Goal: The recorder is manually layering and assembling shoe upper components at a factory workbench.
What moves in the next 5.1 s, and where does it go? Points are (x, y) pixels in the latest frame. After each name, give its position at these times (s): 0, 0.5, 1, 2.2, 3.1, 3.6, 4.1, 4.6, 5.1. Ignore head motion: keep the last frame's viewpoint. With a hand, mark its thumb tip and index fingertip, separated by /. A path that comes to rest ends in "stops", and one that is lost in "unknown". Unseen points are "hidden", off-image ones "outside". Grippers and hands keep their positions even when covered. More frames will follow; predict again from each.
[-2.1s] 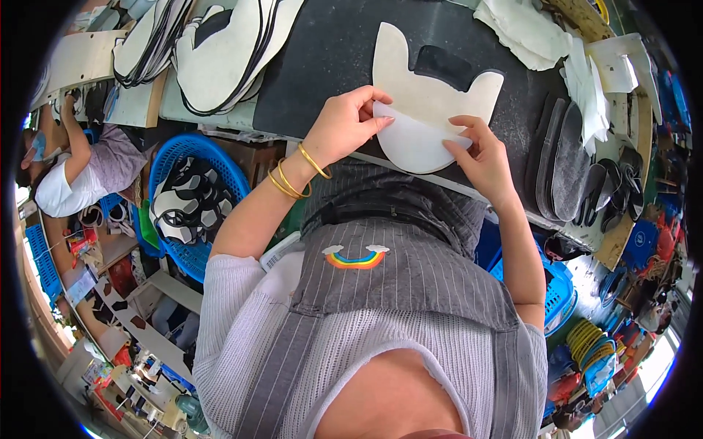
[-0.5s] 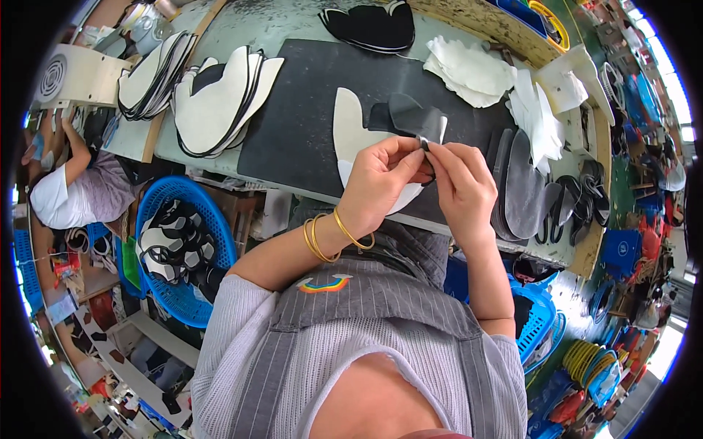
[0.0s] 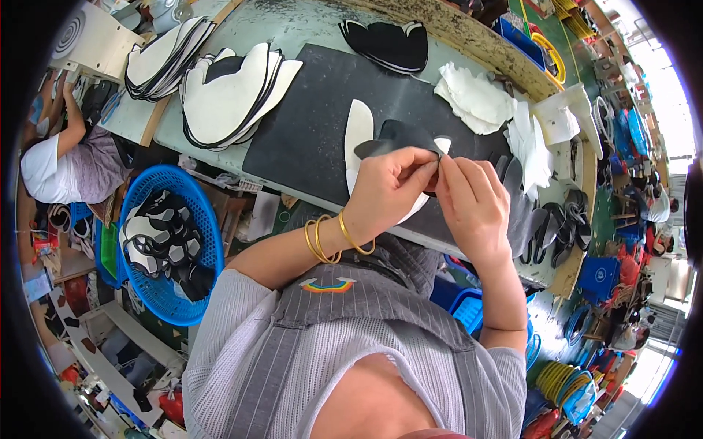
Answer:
black fabric vamp lining: (404, 139) (417, 134) (436, 138) (448, 189) (431, 153) (441, 155) (453, 192) (436, 165) (415, 249)
clear plastic backing film: hidden hidden hidden hidden hidden (466, 160) (494, 199) (430, 199) (448, 280)
left hand: (433, 168)/(440, 163) (436, 167)/(443, 163) (439, 166)/(446, 158) (443, 168)/(443, 163) (449, 180)/(437, 172) (458, 172)/(448, 170) (453, 202)/(432, 205) (417, 153)/(424, 175) (425, 203)/(413, 215)
right hand: (448, 177)/(446, 161) (447, 173)/(450, 156) (464, 169)/(470, 159) (481, 164)/(480, 160) (452, 183)/(463, 159) (478, 178)/(478, 170) (507, 177)/(506, 179) (434, 187)/(441, 187) (474, 287)/(465, 294)

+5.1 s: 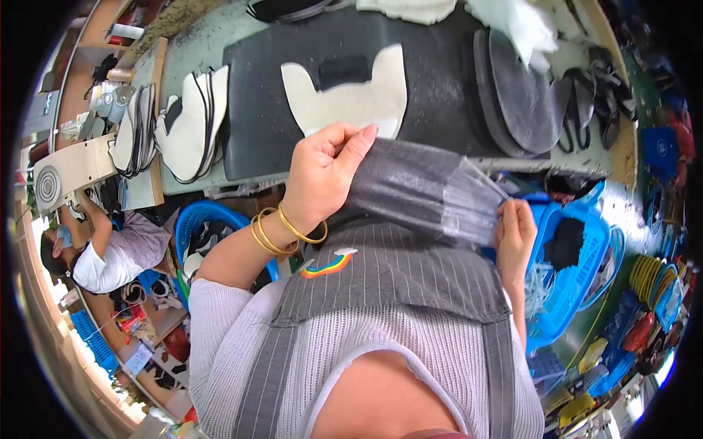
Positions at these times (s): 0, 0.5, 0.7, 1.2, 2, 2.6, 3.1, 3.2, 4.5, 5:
black fabric vamp lining: (404, 184) (356, 163) (340, 120) (401, 149) (379, 144) (372, 126) (355, 107) (364, 111) stops
clear plastic backing film: (475, 203) (479, 215) (513, 209) hidden hidden hidden hidden hidden hidden hidden
left hand: (371, 133)/(372, 151) (307, 86)/(310, 108) (297, 45)/(307, 64) (419, 281)/(437, 230) (318, 122)/(330, 119) (314, 102)/(303, 95) (380, 153)/(361, 111) (372, 163)/(361, 123) (307, 111)/(309, 85) (352, 153)/(343, 121)
right hand: (509, 203)/(500, 215) (526, 216)/(518, 225) (549, 225)/(543, 225) (460, 121)/(416, 116) (414, 116)/(403, 111) (392, 101)/(399, 96) (382, 76)/(387, 86) (394, 79)/(403, 83) (351, 189)/(322, 141) (399, 95)/(384, 76)

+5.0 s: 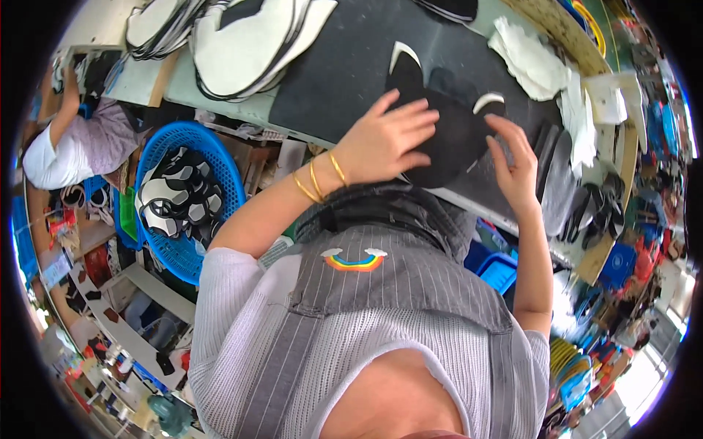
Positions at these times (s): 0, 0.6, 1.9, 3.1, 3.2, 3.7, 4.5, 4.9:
cream shoe upper with black tongue: (242, 49) (242, 49) (242, 49) (251, 40) (250, 41) outside (419, 98) (419, 98)
left hand: (422, 163)/(429, 130) (437, 187)/(450, 169) (434, 184)/(438, 173) (257, 84)/(253, 67) (256, 82)/(251, 66) outside (489, 105)/(491, 96) (522, 39)/(522, 32)
right hand: (491, 141)/(492, 120) (479, 181)/(472, 162) (477, 183)/(472, 165) (409, 144)/(412, 101) (413, 129)/(416, 91) (258, 94)/(257, 66) (550, 72)/(549, 70) (544, 46)/(545, 39)

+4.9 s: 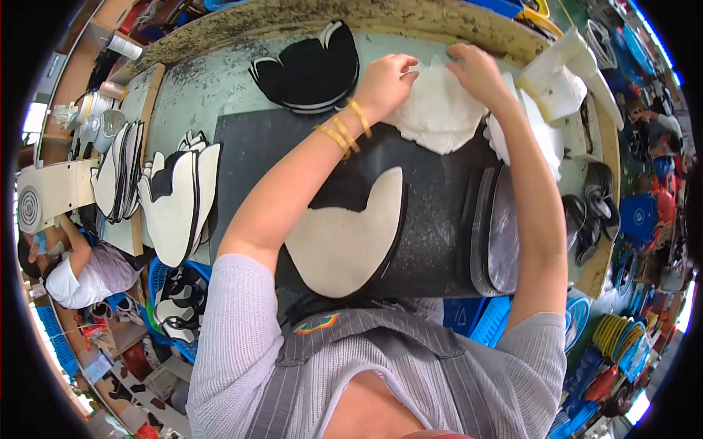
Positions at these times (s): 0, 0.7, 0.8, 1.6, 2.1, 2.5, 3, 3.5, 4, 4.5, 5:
thin white adhesive toe patch: (437, 99) (434, 104) (434, 107) (392, 257) (349, 255) (328, 279) (345, 286) (302, 318) (311, 383) (312, 302) (315, 285)
left hand: (416, 75)/(414, 64) (425, 66)/(422, 61) (424, 80)/(423, 76) (374, 270)/(377, 251) (350, 261)/(361, 240) (337, 277)/(349, 258) (349, 275)/(360, 258) (347, 306)/(336, 313) (344, 344)/(341, 342) (308, 267)/(309, 258) (309, 255)/(300, 240)
right hand: (450, 63)/(450, 52) (435, 59)/(438, 65) (435, 59)/(440, 64) (432, 231)/(433, 219) (367, 267)/(361, 260) (356, 275)/(343, 270) (396, 266)/(401, 264) (410, 262)/(422, 264) (402, 371)/(427, 318) (364, 268)/(365, 258) (366, 261)/(371, 251)

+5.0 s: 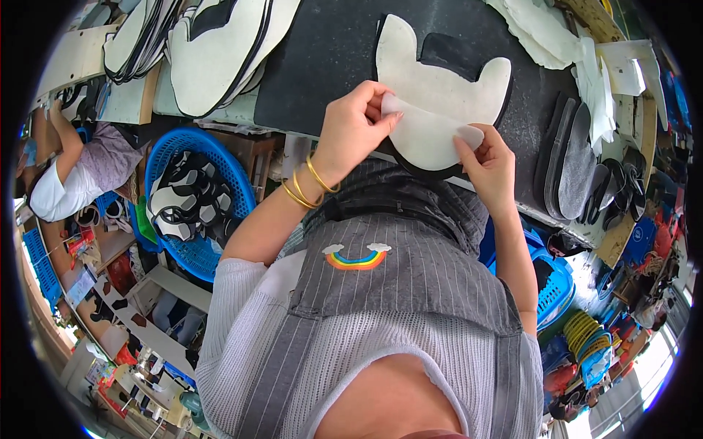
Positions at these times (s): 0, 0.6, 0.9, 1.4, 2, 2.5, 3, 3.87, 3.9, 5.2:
thin white adhesive toe patch: (428, 137) (462, 122) (462, 122) (462, 122) hidden hidden hidden hidden hidden hidden
white half-moon toe stiffener: hidden (608, 114) (601, 117) (472, 136) (436, 142) (422, 159) stops
black fabric vamp lining: (577, 162) (577, 162) (577, 162) (577, 162) (577, 162) (574, 165) (582, 167) (539, 106) (536, 103) (536, 97)
left hand: (399, 116)/(391, 97) (448, 199)/(468, 148) (492, 179)/(492, 131) (442, 97)/(444, 76) (405, 116)/(408, 93) (483, 184)/(486, 154) (557, 212)/(567, 190) (526, 131)/(537, 123) (526, 130)/(538, 120) (540, 132)/(538, 122)
right hand: (457, 141)/(462, 133) (548, 139)/(557, 138) (610, 114)/(613, 109) (504, 133)/(494, 125) (467, 144)/(473, 124) (566, 192)/(568, 189) (570, 183)/(567, 181) (536, 125)/(551, 118) (535, 121)/(549, 115) (580, 139)/(586, 137)

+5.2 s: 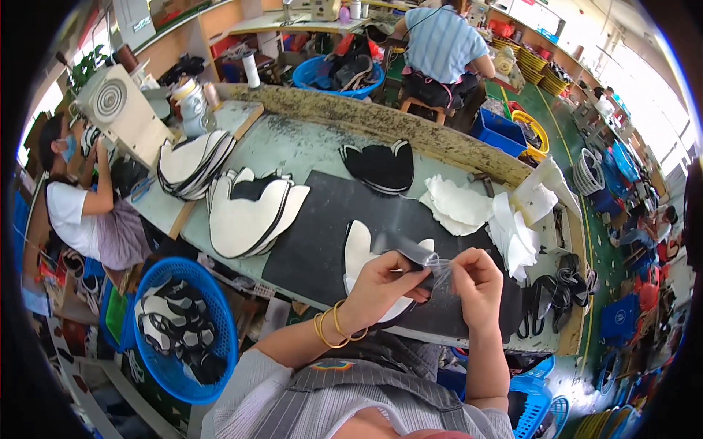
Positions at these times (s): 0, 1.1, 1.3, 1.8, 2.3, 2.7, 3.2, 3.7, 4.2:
black fabric vamp lining: (409, 255) (382, 292) (424, 269) (387, 315) (377, 284) (377, 283) (386, 289) (380, 281) (380, 281)
clear plastic backing film: (439, 270) (454, 374) hidden hidden hidden hidden hidden hidden hidden
left hand: (421, 273)/(421, 269) (395, 256)/(392, 261) (422, 315)/(431, 303) (362, 285)/(383, 288) (352, 255)/(349, 246) (349, 259)/(346, 243) (378, 293)/(388, 276) (349, 314)/(364, 288) (351, 307)/(360, 299)
right hand: (450, 268)/(453, 265) (478, 386)/(479, 389) (474, 348)/(434, 347) (439, 303)/(408, 295) (407, 279)/(408, 270) (406, 278)/(408, 270) (408, 276)/(413, 270) (432, 267)/(438, 255) (392, 331)/(387, 298)

